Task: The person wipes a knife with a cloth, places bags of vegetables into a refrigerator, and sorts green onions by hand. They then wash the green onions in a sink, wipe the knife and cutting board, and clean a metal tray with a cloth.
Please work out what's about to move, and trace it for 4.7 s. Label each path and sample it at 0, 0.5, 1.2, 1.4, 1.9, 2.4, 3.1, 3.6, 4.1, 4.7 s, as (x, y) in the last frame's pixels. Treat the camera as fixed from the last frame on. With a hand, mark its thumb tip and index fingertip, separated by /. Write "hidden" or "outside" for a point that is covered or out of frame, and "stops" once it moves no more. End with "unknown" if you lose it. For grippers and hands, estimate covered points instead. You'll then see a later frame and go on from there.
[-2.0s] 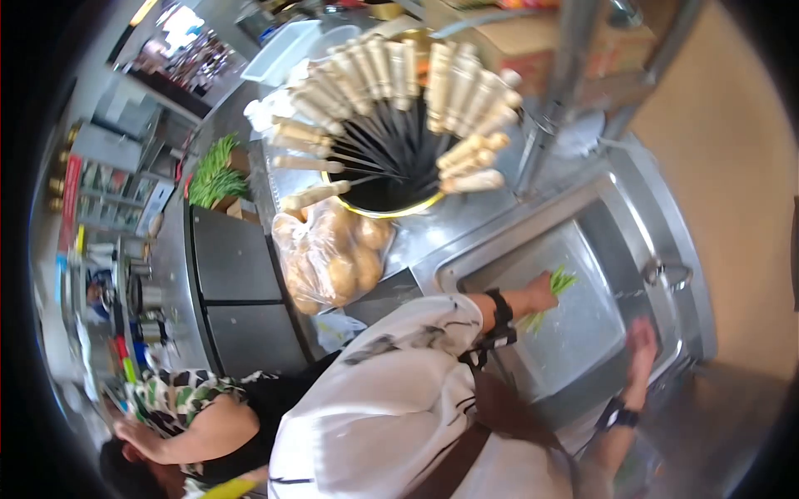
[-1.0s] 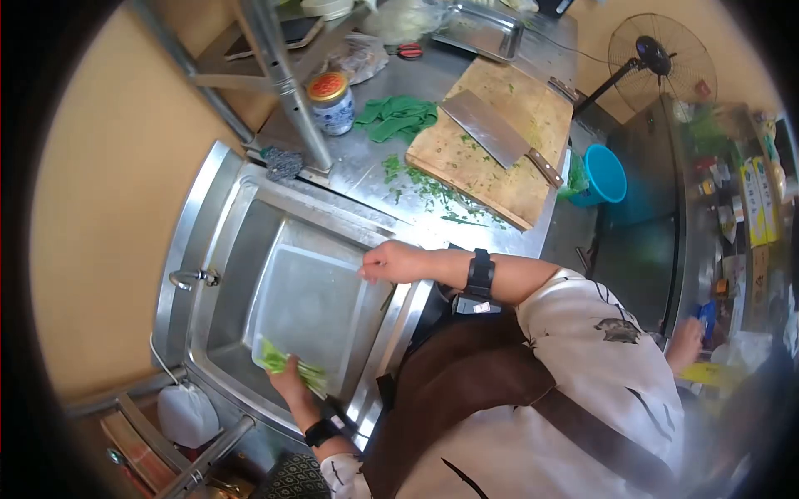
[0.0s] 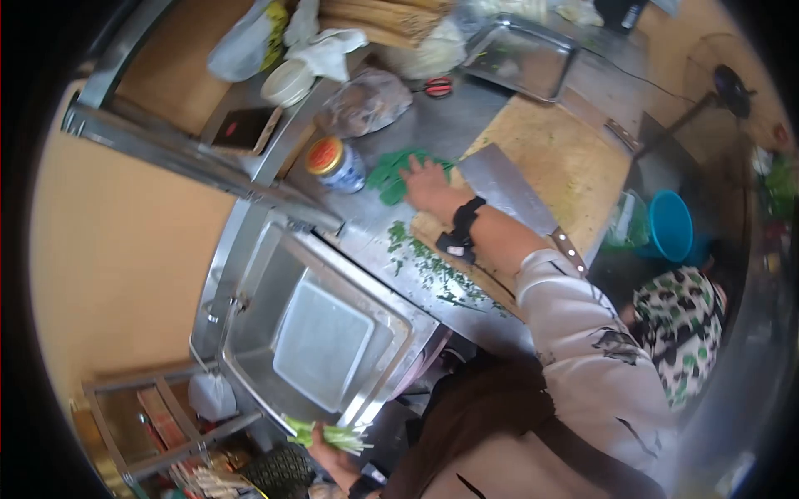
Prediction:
bunch of green onion stalks: (325, 435) (292, 387) (325, 431) (351, 488) outside outside outside outside outside hidden
left hand: (314, 424)/(313, 422) (289, 382)/(283, 375) (328, 443)/(312, 440) (349, 498)/(335, 498) outside outside outside outside outside (418, 487)/(419, 483)
right hand: (410, 193)/(404, 167) (414, 298)/(416, 285) (413, 333)/(409, 325) (389, 361)/(385, 354) (391, 423)/(390, 415) (386, 479)/(384, 472) (406, 485)/(404, 476) (408, 481)/(406, 472) (411, 485)/(427, 478) (511, 412)/(518, 411)

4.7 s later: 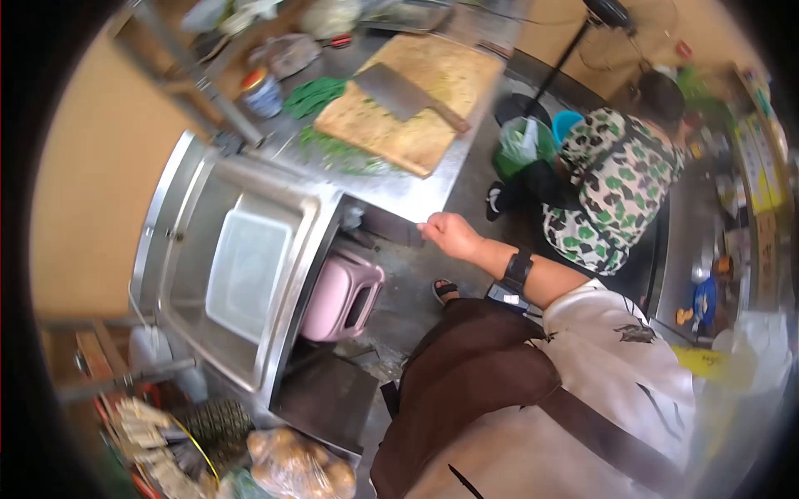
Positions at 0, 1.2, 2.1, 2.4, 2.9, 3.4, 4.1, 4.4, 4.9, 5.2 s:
broad cleaver with wooden handle: (402, 95) (381, 68) (370, 100) (367, 111) (354, 98) (310, 46) (322, 64) (342, 67) (294, 149) (246, 287)
green cloth: (315, 96) (315, 96) (313, 97) (347, 86) (347, 85) (321, 85) (357, 81) (337, 66) (373, 69) (362, 79)
left hand: (378, 430)/(380, 430) (407, 96)/(411, 102) (415, 137)/(409, 133) (410, 132)/(400, 138) (381, 149)/(346, 140) (343, 94)/(335, 96) (371, 116)/(344, 111) (385, 116)/(361, 113) (364, 202)/(334, 196) (318, 293)/(298, 304)
right hand: (421, 229)/(431, 238) (418, 116)/(417, 129) (312, 87)/(308, 84) (364, 85)/(349, 82) (355, 77)/(347, 72) (348, 93)/(324, 73) (352, 68)/(347, 62) (339, 61)/(339, 49) (357, 48)/(355, 50) (345, 58)/(344, 59)

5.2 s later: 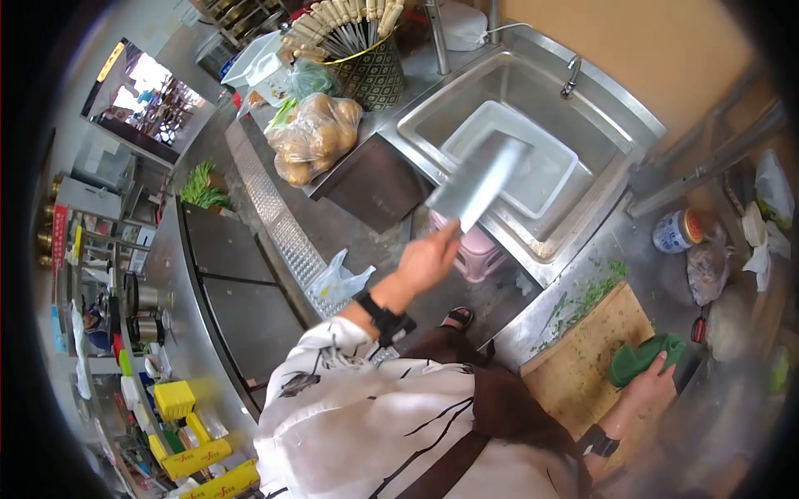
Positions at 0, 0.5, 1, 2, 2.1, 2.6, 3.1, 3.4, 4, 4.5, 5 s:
broad cleaver with wooden handle: (477, 185) (425, 96) (433, 95) (446, 92) stops
green cloth: (643, 359) (631, 369) (652, 384) (660, 438) (661, 439) (633, 443) (684, 307) (705, 293) (727, 337) (736, 371) (687, 366)
rectangular metal tray: (705, 407) (705, 407) (705, 407) (706, 421) (706, 422) (706, 382) (677, 343) (663, 329) (704, 315) (704, 304) (725, 303)
left hand: (455, 246)/(454, 223) (445, 124)/(433, 119) (443, 113)/(439, 111) (616, 265)/(627, 242) (637, 319)/(649, 297) (674, 379)/(680, 366) (627, 336)/(645, 322) (613, 319)/(642, 299) (666, 325)/(696, 302) (666, 315)/(689, 295) (684, 328)/(717, 288)
right hand: (667, 353)/(671, 349) (654, 371)/(660, 366) (642, 404)/(653, 404) (677, 426)/(664, 435) (674, 430)/(664, 434) (651, 422)/(649, 413) (660, 336)/(692, 321) (696, 308)/(711, 305) (716, 339)/(734, 339) (730, 384)/(747, 370) (690, 362)/(698, 352)

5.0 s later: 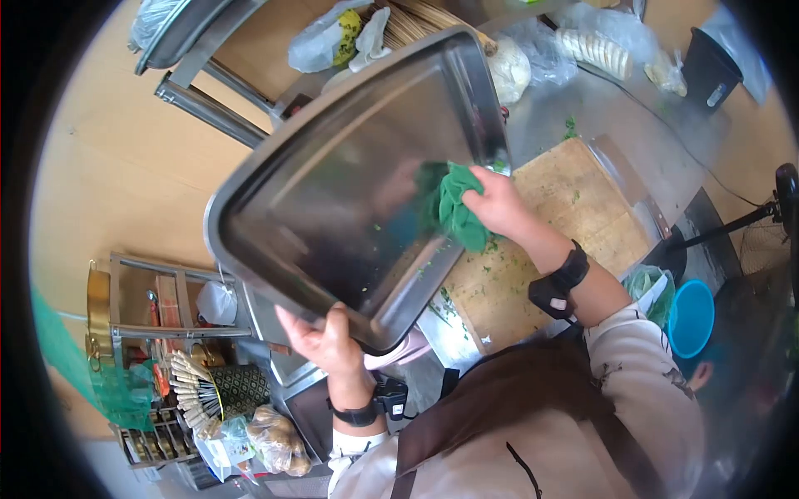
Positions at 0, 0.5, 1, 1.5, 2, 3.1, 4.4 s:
green cloth: (462, 206) (417, 112) (435, 223) (482, 84) (411, 232) (510, 162) (539, 267)
rectangular metal tray: (362, 193) (393, 185) (362, 189) (316, 171) (366, 120) (384, 164) (439, 240)
left hand: (334, 305)/(292, 278) (363, 295)/(337, 260) (334, 295)/(305, 268) (300, 313)/(254, 285) (360, 261)/(309, 236) (329, 291)/(282, 280) (329, 321)/(334, 298)
right hand: (464, 196)/(459, 179) (412, 127)/(421, 99) (429, 277)/(419, 275) (503, 81)/(486, 52) (426, 215)/(413, 199) (533, 141)/(523, 118) (685, 318)/(638, 182)

